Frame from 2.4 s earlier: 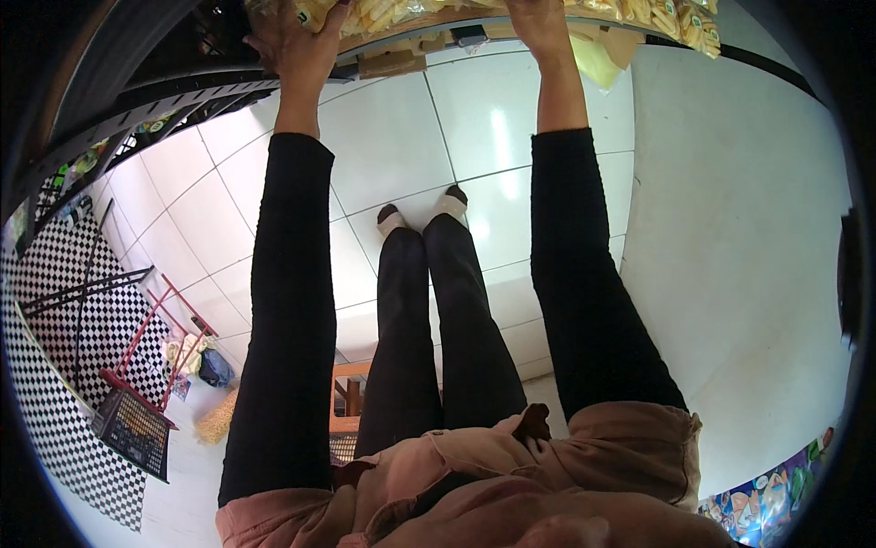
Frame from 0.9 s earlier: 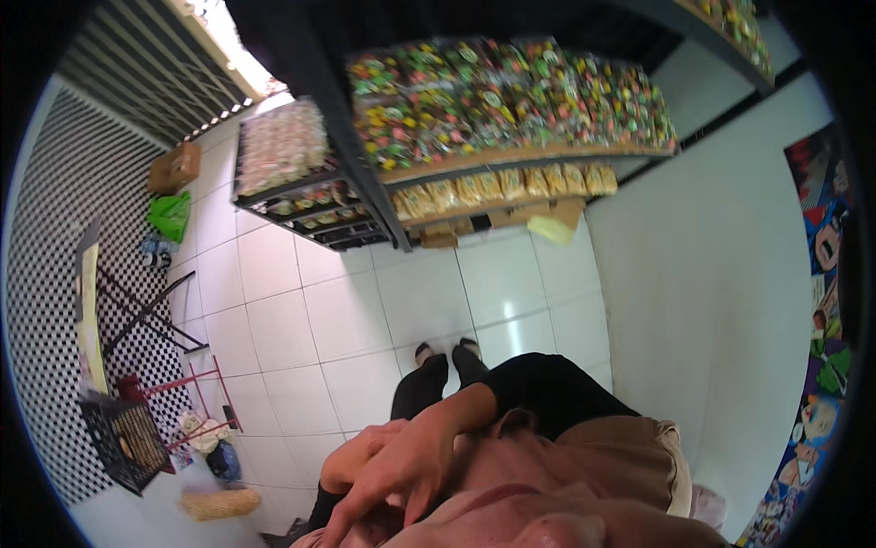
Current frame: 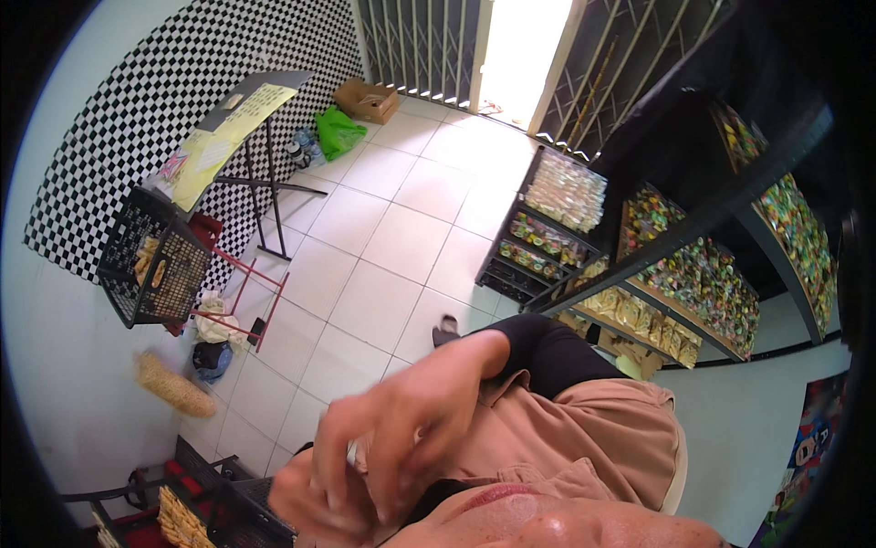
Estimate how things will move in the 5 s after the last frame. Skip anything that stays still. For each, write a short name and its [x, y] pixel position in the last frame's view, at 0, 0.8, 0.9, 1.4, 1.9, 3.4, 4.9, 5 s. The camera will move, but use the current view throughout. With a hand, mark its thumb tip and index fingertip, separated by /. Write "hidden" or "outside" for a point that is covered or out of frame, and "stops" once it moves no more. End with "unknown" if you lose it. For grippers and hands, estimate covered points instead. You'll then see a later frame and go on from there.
left hand: outside [150, 384]/[128, 413] [125, 325]/[99, 347] [101, 198]/[69, 208] [147, 108]/[111, 118] [139, 254]/[139, 261] [138, 233]/[136, 240] [139, 223]/[136, 228]
right hand: [418, 499]/[392, 511] [342, 199]/[341, 200] [321, 199]/[319, 200] [259, 185]/[259, 187] [245, 113]/[244, 113] [231, 110]/[231, 108] [231, 128]/[231, 127] [232, 131]/[231, 130]

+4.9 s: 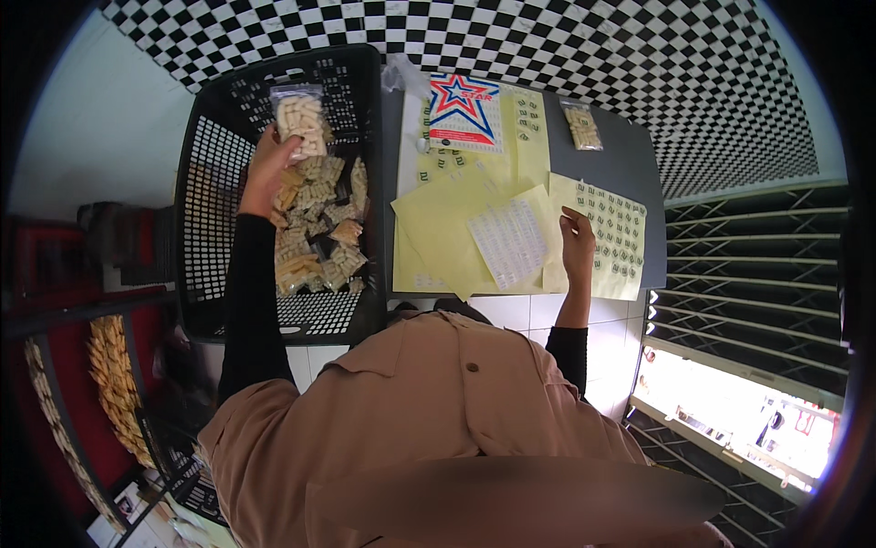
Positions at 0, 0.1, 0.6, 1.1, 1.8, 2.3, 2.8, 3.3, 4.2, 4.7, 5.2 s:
clear bag of pale snack sticks: [300, 122] [306, 119] [445, 192] [438, 205] [438, 205] [438, 205] [440, 213] [442, 220] [489, 229] [490, 237] [483, 246]
sheet of small white labels: [511, 242] [511, 242] [511, 242] [516, 252] [515, 254] [518, 258] [519, 266] stops
left hand: [300, 137]/[292, 125] [312, 142]/[305, 126] [449, 211]/[432, 175] [507, 211]/[502, 188] [512, 217]/[502, 208] [510, 209]/[506, 211] [470, 184]/[463, 167] [448, 188]/[434, 163] [487, 195]/[485, 191] [495, 205]/[494, 202] [502, 230]/[495, 200]
right hand: [564, 221]/[565, 211] [559, 223]/[561, 213] [538, 227]/[538, 216] [532, 217]/[533, 207] [526, 213]/[529, 209] [527, 220]/[529, 217] [536, 217]/[540, 214] [526, 214]/[528, 210] [524, 205]/[525, 201] [524, 216]/[527, 216] [524, 224]/[517, 221]

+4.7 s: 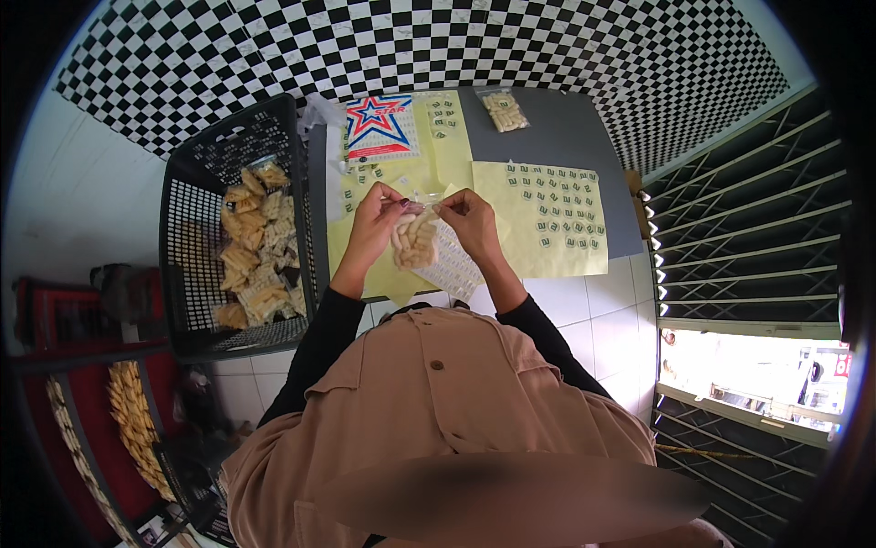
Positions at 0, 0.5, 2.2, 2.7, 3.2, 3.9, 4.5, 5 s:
clear bag of pale snack sticks: [415, 236] [415, 247] [410, 240] [415, 236] [421, 232] [425, 235] [437, 228] [459, 221]
small round logo sticker: hidden hidden hidden [519, 193] [448, 223] [425, 234] hidden hidden
left hand: [402, 203]/[400, 200] [418, 226]/[408, 199] [508, 232]/[508, 202] [439, 214]/[419, 184] [420, 231]/[403, 218] [412, 221]/[413, 212] [431, 229]/[424, 212] [439, 215]/[430, 203]
right hand: [439, 207]/[445, 206] [443, 215]/[439, 215] [530, 200]/[528, 196] [525, 194]/[524, 191] [455, 223]/[455, 216] [434, 234]/[438, 228] [443, 228]/[452, 228] [462, 216]/[471, 217]

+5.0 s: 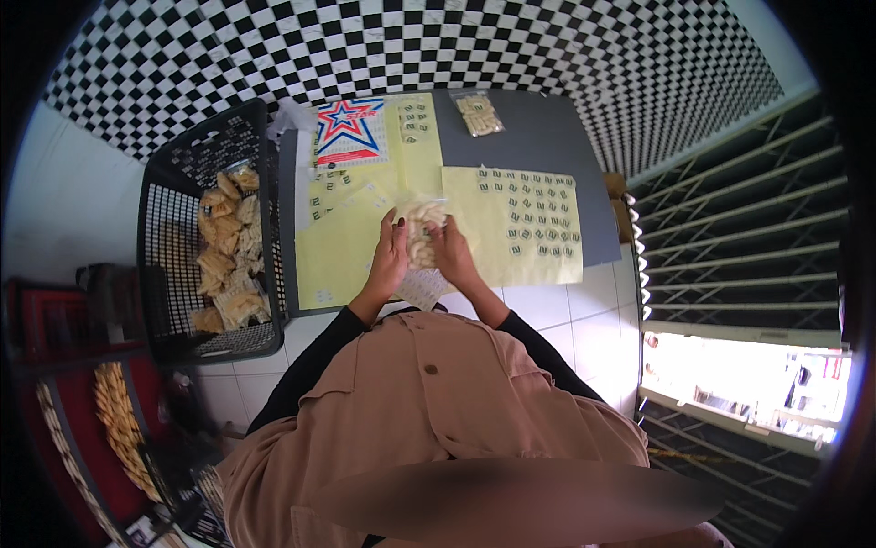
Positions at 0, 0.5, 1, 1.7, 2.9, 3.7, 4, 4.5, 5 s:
clear bag of pale snack sticks: [424, 230] [501, 118] [505, 128] stops
sheet of small white labels: [423, 284] [423, 284] [423, 284] [423, 284] [423, 284] [413, 260] [412, 262] stops
left hand: [404, 224]/[397, 211] [314, 246]/[301, 225] [222, 240]/[220, 240] [254, 282]/[247, 279] [368, 223]/[368, 206] [413, 211]/[412, 209] [414, 212]/[415, 208] [415, 213]/[417, 205] [409, 206]/[409, 198]
right hand: [429, 224]/[439, 225] [515, 104]/[530, 109] [482, 153]/[487, 144] [517, 245]/[522, 238] [439, 232]/[442, 209] [431, 227]/[433, 216] [429, 228]/[431, 221] [430, 229]/[430, 228] [434, 225]/[436, 219]

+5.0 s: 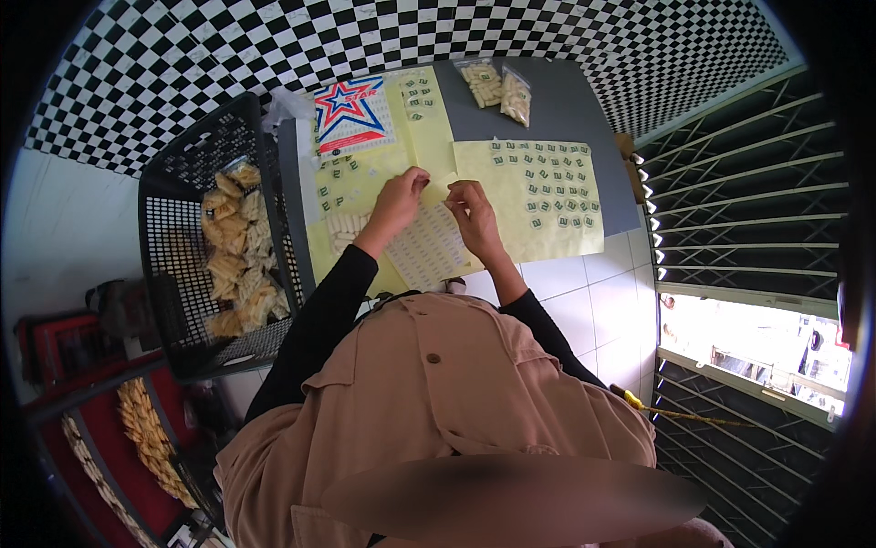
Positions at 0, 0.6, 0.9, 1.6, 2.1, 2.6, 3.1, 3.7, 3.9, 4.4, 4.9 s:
clear bag of pale snack sticks: [346, 232] [360, 226] [371, 217] [409, 220] [424, 232] [424, 223] [416, 212] [416, 212] [416, 212] [431, 229] [429, 217]
small round logo sticker: hidden hidden hidden hidden hidden hidden hidden hidden [498, 162] [476, 182] [446, 207]
left hand: [424, 185]/[423, 177] [371, 204]/[367, 189] [360, 189]/[358, 184] [396, 192]/[390, 192] [432, 203]/[417, 196] [432, 192]/[420, 174] [480, 199]/[476, 158] [480, 201]/[474, 158] [479, 201]/[473, 158] [432, 202]/[405, 175] [427, 215]/[411, 199]
right hand: [452, 203]/[454, 198] [442, 204]/[444, 199] [417, 194]/[422, 186] [436, 188]/[440, 184] [448, 198]/[458, 183] [489, 188]/[488, 178] [497, 162]/[498, 155] [500, 163]/[500, 160] [504, 163]/[502, 160] [481, 183]/[483, 178] [454, 207]/[456, 202]

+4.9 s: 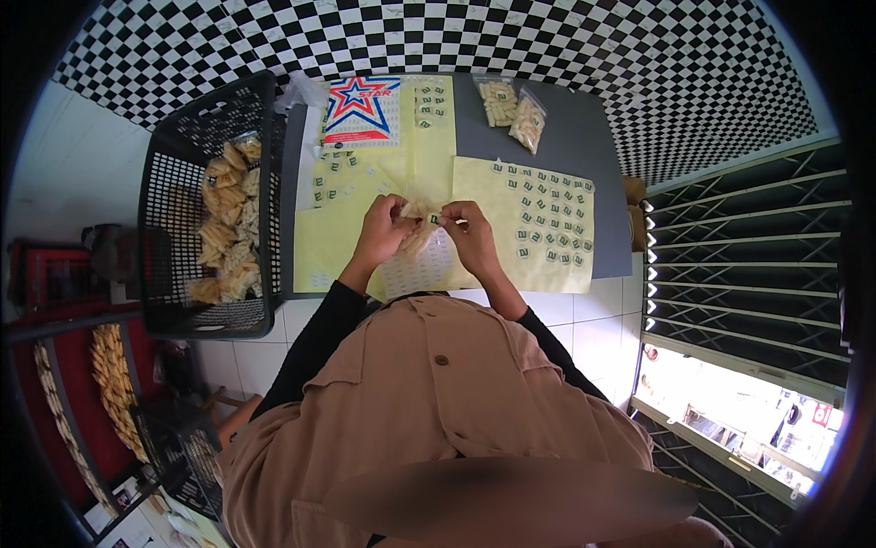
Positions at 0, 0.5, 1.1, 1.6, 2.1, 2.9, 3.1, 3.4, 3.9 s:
clear bag of pale snack sticks: [418, 226] [409, 221] [408, 221] [413, 214] [474, 154] [480, 109] stops
small round logo sticker: [434, 219] [408, 220] hidden hidden hidden hidden hidden hidden hidden
left hand: [415, 224]/[402, 205] [396, 201]/[390, 201] [403, 213]/[390, 202] [407, 208]/[393, 195] [404, 208]/[391, 186] [283, 220]/[282, 207] [221, 205]/[220, 196] [250, 215]/[246, 212] [267, 185]/[271, 183]
right hand: [442, 221]/[445, 217] [419, 223]/[422, 217] [417, 222]/[434, 206] [419, 222]/[429, 222] [484, 155]/[500, 150] [480, 131]/[494, 103] [475, 153]/[484, 128] [471, 182]/[477, 162] [477, 235]/[483, 219]

